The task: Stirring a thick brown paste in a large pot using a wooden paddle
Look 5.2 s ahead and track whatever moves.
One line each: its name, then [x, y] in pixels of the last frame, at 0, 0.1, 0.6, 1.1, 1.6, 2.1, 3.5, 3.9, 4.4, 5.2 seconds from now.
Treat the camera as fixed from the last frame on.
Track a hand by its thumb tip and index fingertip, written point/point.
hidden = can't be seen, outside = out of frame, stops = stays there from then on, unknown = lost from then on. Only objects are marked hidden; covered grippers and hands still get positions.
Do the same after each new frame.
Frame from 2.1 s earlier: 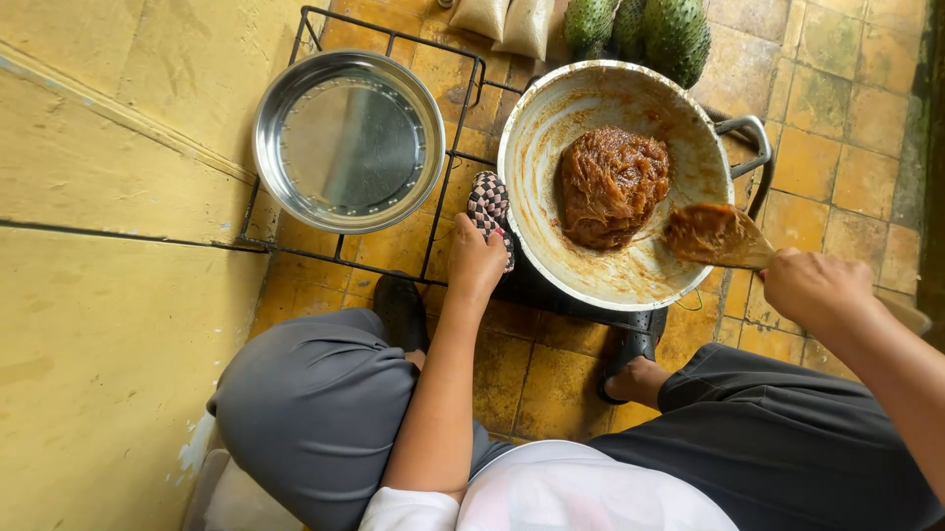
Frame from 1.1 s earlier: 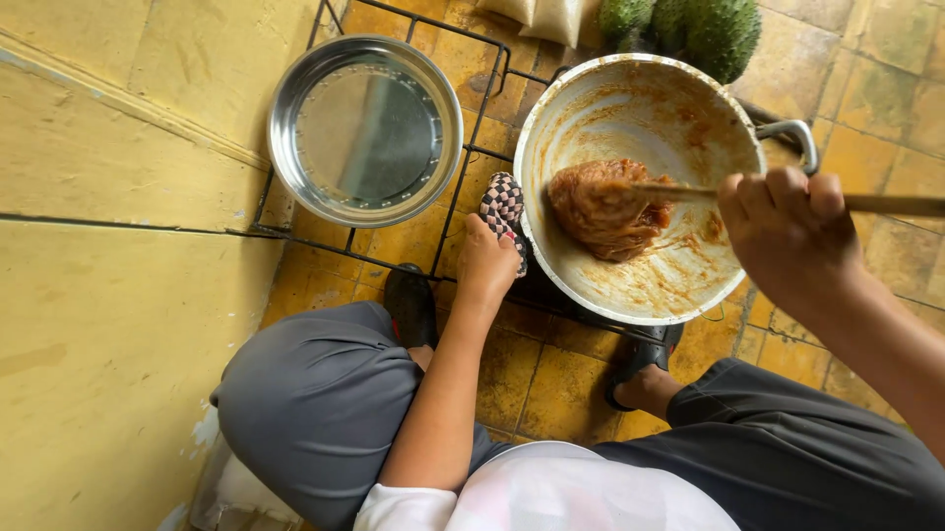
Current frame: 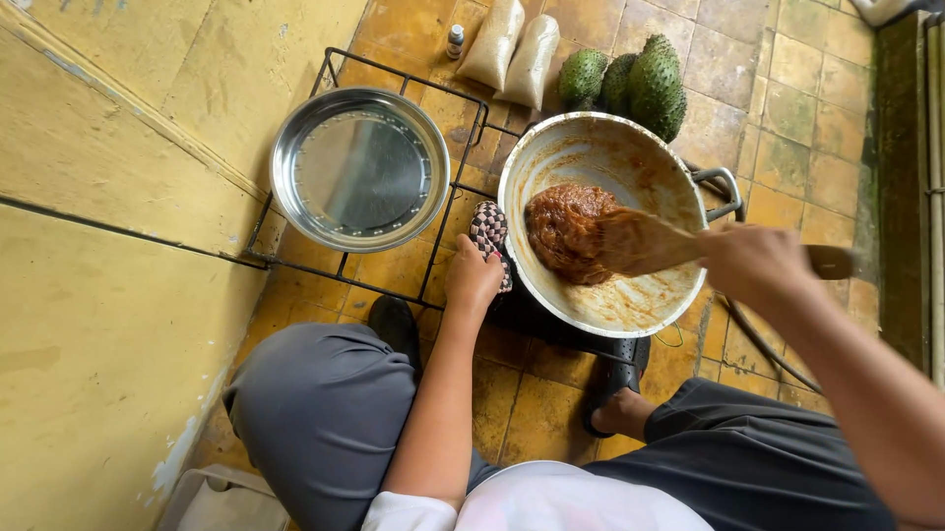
wooden paddle: [687, 248] [730, 241] [698, 267] [575, 252] [662, 261] [734, 234] [581, 226] [623, 246] [638, 288] [728, 264]
lump of thick brown paste: [576, 232] [576, 230] [579, 230] [573, 185] [610, 208] [601, 222] [608, 209] [598, 215] [600, 221] [588, 227]
right hand: [708, 258]/[700, 260] [765, 246]/[748, 262] [711, 278]/[708, 268] [582, 262]/[577, 279] [674, 266]/[652, 269] [744, 245]/[702, 261] [572, 243]/[583, 256] [629, 240]/[603, 261] [641, 286]/[624, 314] [733, 267]/[773, 307]

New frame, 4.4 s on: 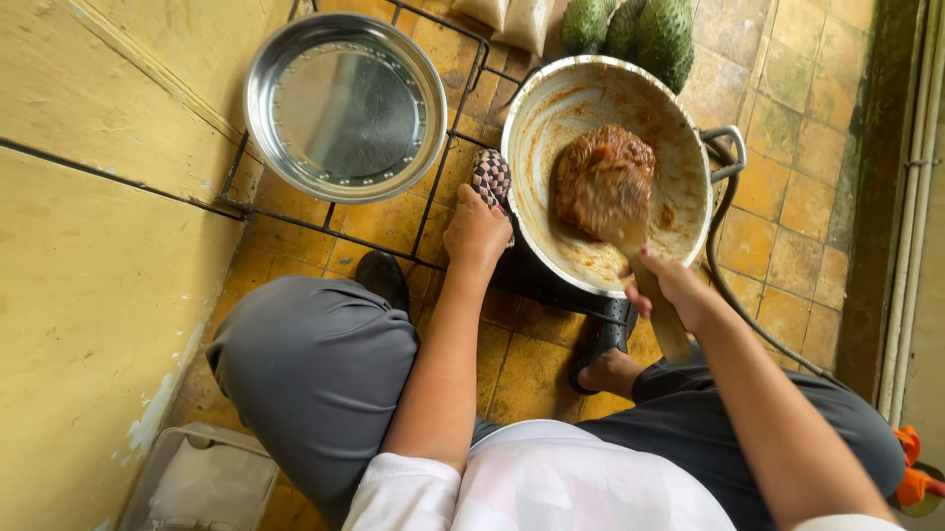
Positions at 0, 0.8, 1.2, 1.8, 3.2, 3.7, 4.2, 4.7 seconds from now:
wooden paddle: [636, 251] [732, 228] [720, 213] [733, 215] [713, 208] [751, 234] [757, 231] [745, 228]
left hand: [493, 209]/[476, 199] [494, 211]/[476, 204] [493, 212]/[474, 204] [486, 213]/[452, 189] [489, 209]/[470, 201] stops
right hand: [639, 249]/[620, 276] [738, 230]/[773, 272] [725, 221]/[739, 247] [751, 230]/[747, 245] [755, 225]/[745, 215] [777, 242]/[773, 270] [782, 233]/[787, 266] [747, 224]/[773, 251]

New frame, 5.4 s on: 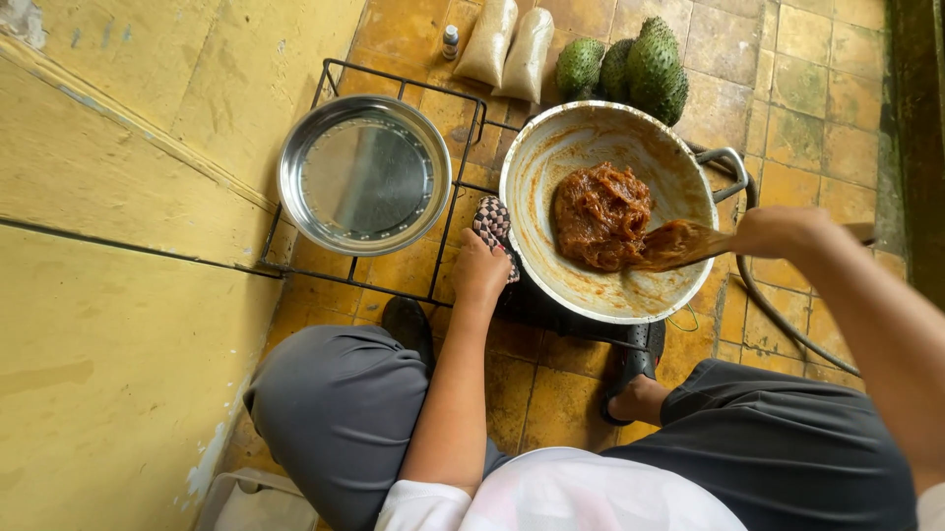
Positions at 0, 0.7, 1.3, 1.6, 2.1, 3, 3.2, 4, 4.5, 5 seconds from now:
wooden paddle: [727, 243] [761, 245] [578, 241] [631, 217] [699, 291] [709, 251] [767, 235] [588, 249] [643, 242] [721, 208]
lump of thick brown paste: [601, 217] [601, 217] [583, 184] [604, 177] [606, 212] [602, 213] [602, 213] [577, 179] [607, 186] [608, 200]
right hand: [693, 246]/[742, 252] [769, 253]/[792, 251] [585, 254]/[584, 269] [639, 216]/[614, 224] [705, 283]/[677, 292] [749, 287]/[750, 293] [775, 248]/[818, 259] [597, 264]/[602, 275] [653, 238]/[631, 244] [731, 221]/[687, 238]

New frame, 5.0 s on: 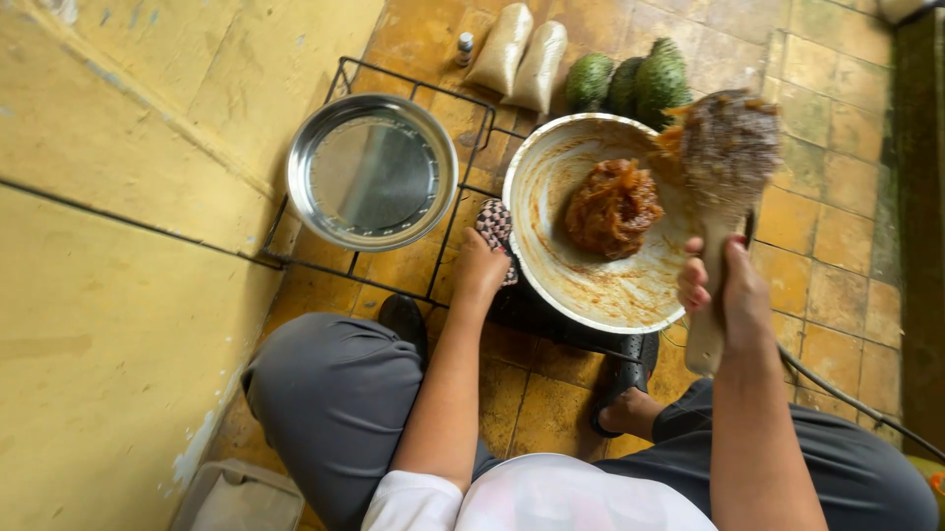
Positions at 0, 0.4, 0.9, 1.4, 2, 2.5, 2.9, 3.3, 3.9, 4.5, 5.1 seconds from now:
wooden paddle: [722, 221] [680, 268] [726, 273] [647, 158] [633, 224] [634, 243] [762, 196] [724, 251] [584, 258] [684, 280] [678, 257]
lump of thick brown paste: [613, 208] [607, 217] [605, 216] [574, 208] [581, 235] [583, 230] [587, 238] [584, 232] [585, 198] [603, 206] [594, 208]
right hand: [731, 235]/[687, 249] [702, 303]/[699, 301] [719, 285]/[741, 295] [658, 164]/[654, 164] [632, 234]/[632, 233] [626, 242]/[639, 249] [784, 211]/[792, 212] [729, 260]/[732, 247] [592, 266]/[589, 283] [692, 275]/[665, 282] [686, 249]/[656, 269]

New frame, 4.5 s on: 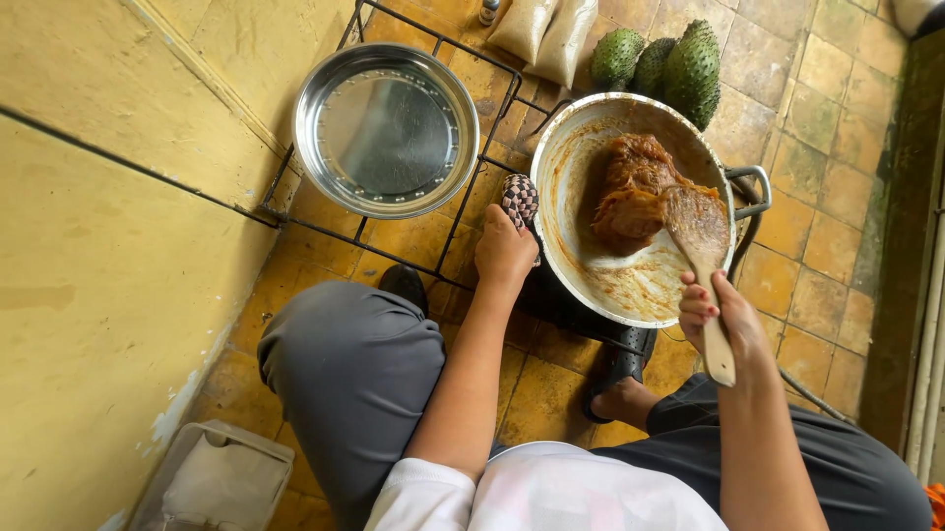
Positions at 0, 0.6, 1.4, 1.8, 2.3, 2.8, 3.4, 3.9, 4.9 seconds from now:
wooden paddle: [707, 276] [706, 252] [759, 273] [686, 302] [594, 195] [667, 242] [672, 256] [623, 280] [620, 194]
right hand: [716, 271]/[688, 277] [715, 245]/[682, 262] [784, 281]/[797, 283] [699, 310]/[699, 308] [590, 196]/[586, 215] [676, 237]/[650, 245] [703, 285]/[697, 300] [634, 306]/[642, 308] [593, 210]/[608, 233]

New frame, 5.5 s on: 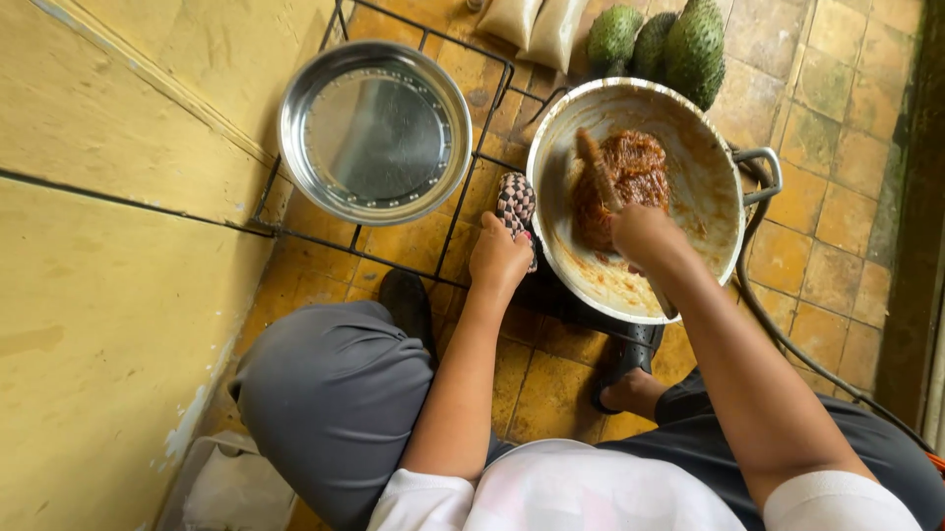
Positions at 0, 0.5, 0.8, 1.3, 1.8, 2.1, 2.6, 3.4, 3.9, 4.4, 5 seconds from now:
wooden paddle: [620, 211] [643, 228] [664, 272] [653, 280] [665, 283] [712, 286] [624, 248] [766, 265] [769, 273] [748, 204] [675, 185]
lump of thick brown paste: [623, 184] [621, 191] [623, 196] [624, 196] [624, 196] [624, 196] [624, 196] [624, 196] [622, 198] [618, 199] [609, 214]
right hand: [605, 226]/[617, 247] [632, 219]/[627, 241] [679, 294]/[686, 300] [675, 297]/[677, 310] [673, 295]/[679, 292] [721, 298]/[719, 279] [644, 267]/[643, 269] [777, 271]/[772, 311] [811, 290]/[802, 325] [759, 230]/[764, 186] [683, 202]/[675, 190]

